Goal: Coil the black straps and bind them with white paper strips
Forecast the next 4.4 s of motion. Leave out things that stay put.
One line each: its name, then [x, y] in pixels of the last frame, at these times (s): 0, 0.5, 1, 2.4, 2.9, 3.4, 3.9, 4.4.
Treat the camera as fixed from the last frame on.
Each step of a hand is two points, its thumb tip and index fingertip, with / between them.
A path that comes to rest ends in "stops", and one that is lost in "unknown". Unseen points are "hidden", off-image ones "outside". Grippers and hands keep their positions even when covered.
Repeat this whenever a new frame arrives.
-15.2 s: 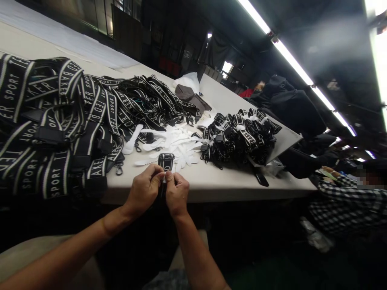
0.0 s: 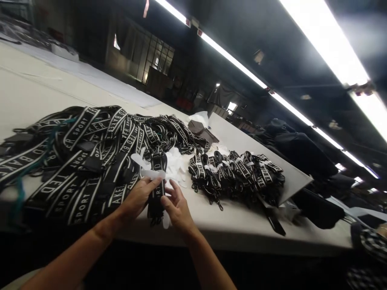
coiled black lettered strap with white tie: [157, 184] [215, 163] [231, 160] hidden hidden hidden hidden [229, 160]
black lettered strap: hidden hidden hidden hidden [226, 231] [221, 214] [195, 235] [210, 268]
left hand: [166, 176]/[164, 181] [167, 181]/[167, 175] [158, 174]/[160, 171] unknown
right hand: [161, 198]/[169, 180] [212, 165]/[220, 153] [227, 166]/[225, 163] [266, 277]/[258, 264] [244, 286]/[249, 196] [231, 268]/[230, 269] [216, 261]/[213, 269] [232, 239]/[227, 243]

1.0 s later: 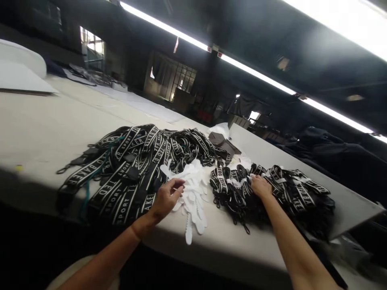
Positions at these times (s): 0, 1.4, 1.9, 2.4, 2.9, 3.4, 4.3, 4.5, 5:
black lettered strap: hidden hidden [257, 261] [249, 239] [219, 258] outside [238, 284] [247, 286] outside
right hand: [252, 181]/[250, 179] outside outside/[283, 222] outside outside [263, 274]/[257, 278] [267, 254]/[265, 246] [278, 262]/[281, 254] outside/[232, 281]

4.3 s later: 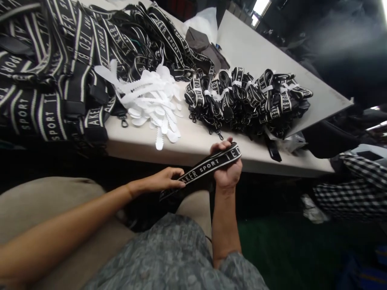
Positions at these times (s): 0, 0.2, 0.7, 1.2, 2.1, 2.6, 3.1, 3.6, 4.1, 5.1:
black lettered strap: [203, 168] [210, 169] [187, 179] [190, 176] [176, 180] [181, 176] [191, 179] [189, 164] [122, 100] [135, 115]
white serrated paper strip: hidden hidden hidden hidden hidden hidden hidden hidden [161, 121] [199, 121]
left hand: [187, 186]/[184, 184] [188, 183]/[188, 174] [188, 183]/[190, 180] [189, 174]/[193, 178] [185, 170]/[183, 170] [183, 171]/[179, 171] [191, 178]/[193, 179] [181, 171]/[187, 163] [119, 107]/[127, 103] [142, 121]/[144, 119]
right hand: [231, 147]/[230, 142] [239, 152]/[243, 147] [197, 191]/[200, 168] [199, 169]/[197, 168] [185, 175]/[183, 172] [184, 173]/[182, 169] [198, 166]/[197, 167] [207, 158]/[198, 150] [160, 125]/[159, 121] [204, 130]/[210, 137]

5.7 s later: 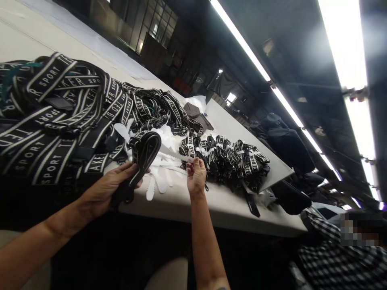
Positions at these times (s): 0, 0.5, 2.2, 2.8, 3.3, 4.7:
black lettered strap: [138, 165] [176, 205] [170, 289] outside outside outside
white serrated paper strip: [180, 156] [153, 193] [173, 285] outside outside outside
left hand: [143, 167]/[147, 168] [169, 211]/[171, 199] [172, 288]/outside [165, 288]/outside [167, 286]/[168, 286] outside
right hand: [196, 157]/[195, 161] [184, 204]/[191, 197] [173, 281]/[171, 285] [167, 287]/outside [166, 289]/outside outside

